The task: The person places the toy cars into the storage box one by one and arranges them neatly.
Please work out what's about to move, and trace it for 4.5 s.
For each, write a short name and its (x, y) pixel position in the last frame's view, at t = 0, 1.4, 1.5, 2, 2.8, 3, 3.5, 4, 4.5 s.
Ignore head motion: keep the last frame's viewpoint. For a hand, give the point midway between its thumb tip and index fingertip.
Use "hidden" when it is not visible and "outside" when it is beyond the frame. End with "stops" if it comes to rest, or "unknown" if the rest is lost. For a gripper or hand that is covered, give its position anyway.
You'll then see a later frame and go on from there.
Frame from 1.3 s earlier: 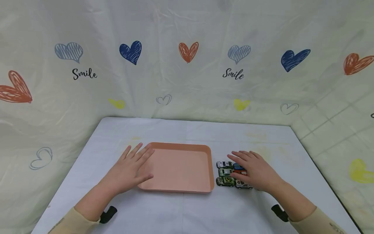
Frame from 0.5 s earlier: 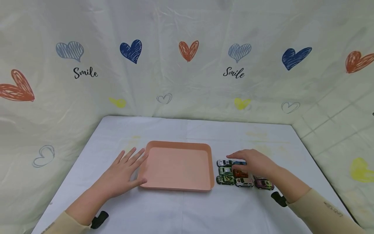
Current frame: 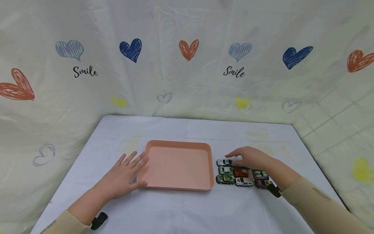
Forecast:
white toy police car: (224, 162) (224, 160) (224, 159) (222, 153) (186, 156) (179, 157) (167, 164) (158, 172) (156, 173)
right hand: (234, 162) (230, 161) (230, 159) (228, 154) (192, 156) (184, 157) (173, 164) (163, 173) (160, 174)

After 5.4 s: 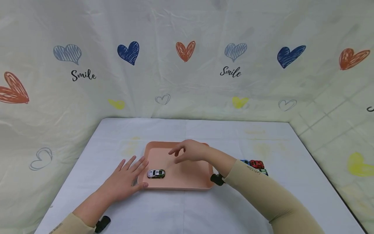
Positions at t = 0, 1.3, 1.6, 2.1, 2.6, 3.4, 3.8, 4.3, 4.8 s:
mint green toy car: (224, 169) (224, 169) (224, 169) (225, 168) (224, 168) (224, 160) (214, 154) (192, 152) (174, 155)
right hand: (177, 159) (230, 163) (229, 168) (229, 169) (228, 169) (227, 159) (218, 154) (195, 152) (177, 154)

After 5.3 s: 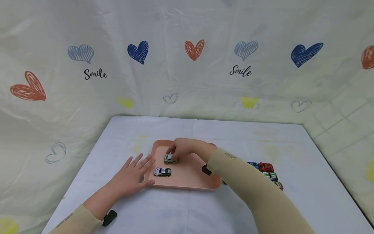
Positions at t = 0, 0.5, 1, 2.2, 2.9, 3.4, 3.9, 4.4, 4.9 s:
green camouflage toy car: (232, 180) (232, 180) (232, 180) (232, 180) (232, 180) (231, 179) (231, 179) (233, 171) (229, 162)
right hand: (174, 157) (168, 159) (168, 156) (215, 154) (237, 168) (236, 180) (236, 180) (238, 172) (234, 162)

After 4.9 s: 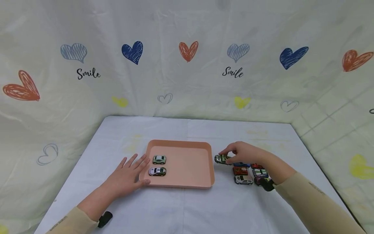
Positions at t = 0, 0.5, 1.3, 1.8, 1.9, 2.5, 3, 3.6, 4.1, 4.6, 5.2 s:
green camouflage toy car: (223, 159) (209, 153) (181, 147) (167, 149) (166, 150) (161, 152) stops
right hand: (227, 160) (213, 153) (184, 148) (171, 149) (169, 150) (165, 151) (164, 149) (173, 144) (193, 140) (219, 152) (240, 159)

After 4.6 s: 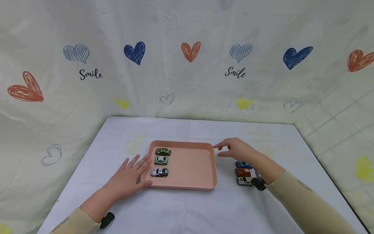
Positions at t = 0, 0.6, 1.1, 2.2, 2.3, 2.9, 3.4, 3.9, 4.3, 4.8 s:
blue toy car: (244, 164) (244, 164) (244, 163) (240, 158) (238, 157) (214, 155) (198, 159) (185, 170) (181, 172) (180, 173)
right hand: (221, 153) (242, 160) (249, 165) (246, 160) (244, 159) (219, 156) (202, 160) (189, 170) (185, 174) (183, 172)

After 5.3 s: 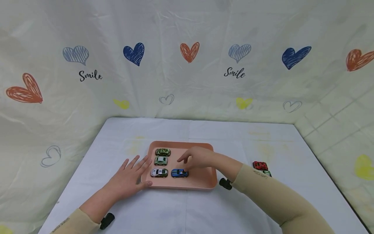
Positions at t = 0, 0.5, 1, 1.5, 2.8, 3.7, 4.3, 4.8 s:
orange-red toy car: (241, 172) (241, 172) (241, 172) (241, 172) (243, 170) (230, 160) (208, 153) (190, 153)
right hand: (186, 167) (202, 159) (229, 164) (245, 168) (246, 171) (233, 160) (211, 153) (191, 153)

